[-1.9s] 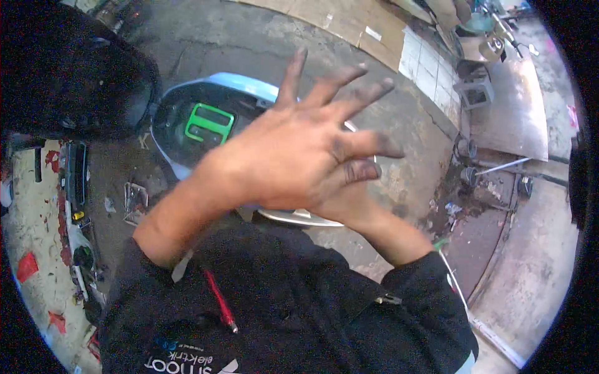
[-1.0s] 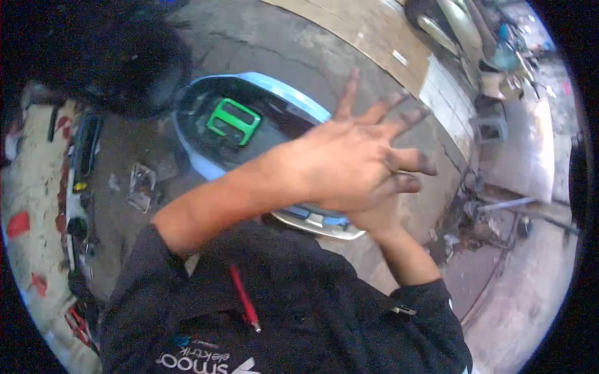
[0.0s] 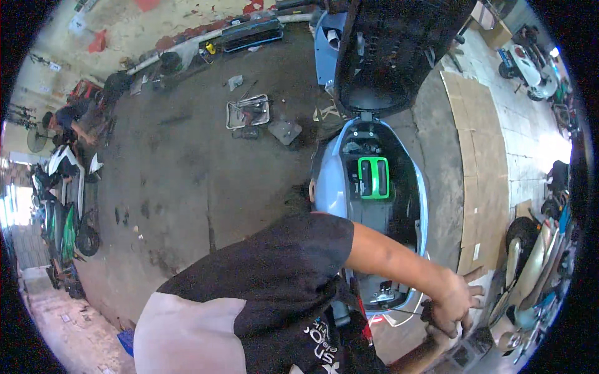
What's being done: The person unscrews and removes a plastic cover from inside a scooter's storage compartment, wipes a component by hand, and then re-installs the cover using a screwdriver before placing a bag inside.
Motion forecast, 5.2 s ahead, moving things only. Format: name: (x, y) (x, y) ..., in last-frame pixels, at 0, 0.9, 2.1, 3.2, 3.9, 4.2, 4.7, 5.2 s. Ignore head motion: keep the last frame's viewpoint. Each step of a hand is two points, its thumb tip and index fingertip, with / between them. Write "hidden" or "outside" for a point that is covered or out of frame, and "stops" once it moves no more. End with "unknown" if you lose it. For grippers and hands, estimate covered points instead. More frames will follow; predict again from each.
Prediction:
green-handled screwdriver: (419, 313) (439, 296) (446, 286) (276, 144) (265, 136) (262, 133) (259, 130) (259, 130)
left hand: (450, 338)/(466, 336) (452, 306)/(448, 302) (457, 258)/(456, 265) (281, 149)/(285, 155) (252, 126)/(249, 119) (258, 141)/(250, 132) (265, 133)/(269, 135) (238, 137)/(239, 139)
right hand: (408, 279)/(433, 262) (404, 306)/(430, 289) (397, 344)/(408, 340) (291, 178)/(295, 178) (291, 141)/(295, 139) (282, 139)/(288, 133) (271, 134)/(276, 133) (246, 119)/(254, 119)

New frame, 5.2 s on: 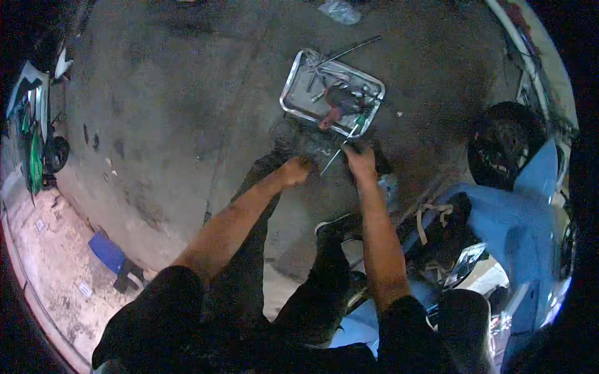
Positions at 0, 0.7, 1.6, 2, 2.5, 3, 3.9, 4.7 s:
T-handle socket wrench: hidden hidden hidden (345, 143) (380, 259) (376, 328) outside (384, 348)
left hand: (308, 169)/(307, 164) (212, 186)/(212, 187) (244, 170)/(243, 167) (256, 167)/(253, 164) (118, 220)/(115, 143) unknown
right hand: (340, 143)/(352, 138) (323, 99)/(334, 90) (320, 113)/(328, 109) (352, 141)/(362, 143) (374, 254)/(370, 230) outside outside (379, 360)/(381, 353)

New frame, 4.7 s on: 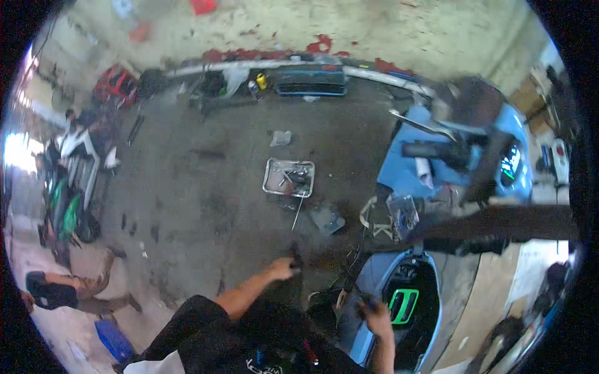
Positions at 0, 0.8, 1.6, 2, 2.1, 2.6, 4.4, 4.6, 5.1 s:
T-handle socket wrench: (356, 285) (274, 178) hidden hidden hidden hidden hidden hidden hidden
T-handle socket wrench: (308, 175) (308, 175) (355, 272) (398, 330) (403, 333) (388, 345) (419, 285) (419, 268) (427, 266)
left hand: (300, 272)/(295, 264) (225, 334)/(223, 336) (276, 221)/(280, 221) (393, 275)/(396, 277) (414, 289)/(416, 290) (427, 304)/(425, 305) (423, 279)/(429, 267) (427, 269)/(433, 263) (426, 268)/(432, 261)
right hand: (362, 304)/(362, 299) (277, 188)/(281, 180) (352, 274)/(357, 273) (414, 372)/(417, 370) outside outside (444, 279)/(438, 275) (438, 280)/(444, 270) (433, 273)/(442, 271)

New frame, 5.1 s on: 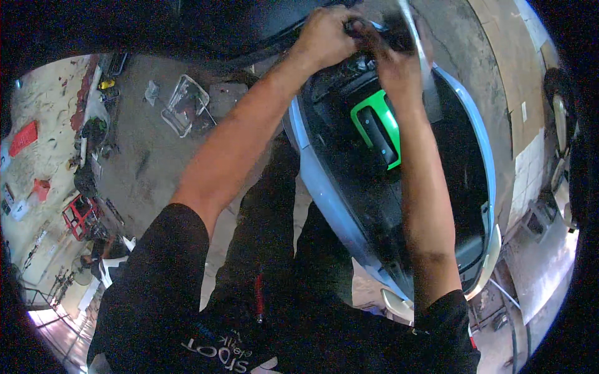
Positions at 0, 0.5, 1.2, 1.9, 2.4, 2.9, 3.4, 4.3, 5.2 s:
T-handle socket wrench: (388, 36) (372, 39) (382, 37) (374, 42) (376, 32) (381, 29) (429, 116) (403, 100) (336, 58)
left hand: (360, 39)/(358, 20) (353, 42)/(345, 16) (355, 43)/(362, 22) (358, 48)/(359, 27) (317, 59)/(308, 45) (324, 102)/(327, 101) (336, 71)/(339, 69) (335, 72)/(338, 68) (325, 79)/(304, 55)
right hand: (372, 36)/(388, 20) (363, 35)/(370, 17) (376, 36)/(382, 22) (371, 50)/(377, 28) (366, 50)/(370, 32) (376, 36)/(384, 27) (486, 156)/(489, 152) (410, 103)/(415, 101) (340, 67)/(342, 42)

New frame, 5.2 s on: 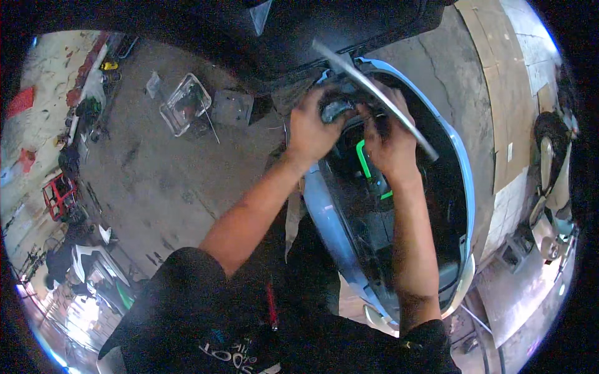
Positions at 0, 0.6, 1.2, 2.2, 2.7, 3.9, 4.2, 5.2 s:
T-handle socket wrench: (360, 98) (360, 87) (362, 101) (382, 116) (389, 113) (389, 113) (381, 116) (404, 105)
left hand: (343, 113)/(330, 88) (346, 102)/(352, 78) (345, 103)/(351, 83) (359, 110)/(365, 95) (380, 112)/(381, 102) (380, 111)/(381, 105) (386, 110)/(380, 107) (389, 105)/(387, 100)
right hand: (365, 109)/(371, 88) (357, 95)/(369, 79) (357, 104)/(374, 92) (415, 111)/(419, 104) (406, 124)/(420, 121) (399, 132)/(414, 120) (395, 121)/(410, 116) (402, 119)/(406, 98)

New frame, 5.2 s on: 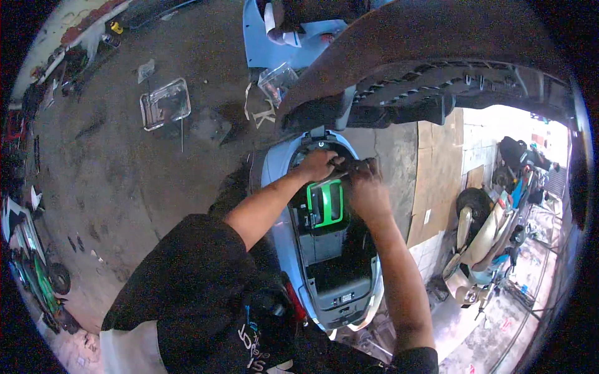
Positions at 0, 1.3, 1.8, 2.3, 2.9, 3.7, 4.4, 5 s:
T-handle socket wrench: (348, 168) (342, 164) (343, 167) (344, 168) (354, 172) (356, 168) (361, 164) (348, 167)
left hand: (337, 166)/(336, 161) (327, 160)/(329, 152) (331, 162)/(331, 154) (329, 165)/(328, 160) (341, 170)/(345, 165) (343, 165)/(345, 156) (352, 161)/(352, 153) (337, 164)/(337, 148)
right hand: (347, 176)/(352, 165) (350, 164)/(354, 153) (346, 175)/(350, 151) (346, 162)/(348, 170) (351, 176)/(356, 178) (357, 175)/(358, 171) (374, 172)/(374, 151) (348, 168)/(356, 164)

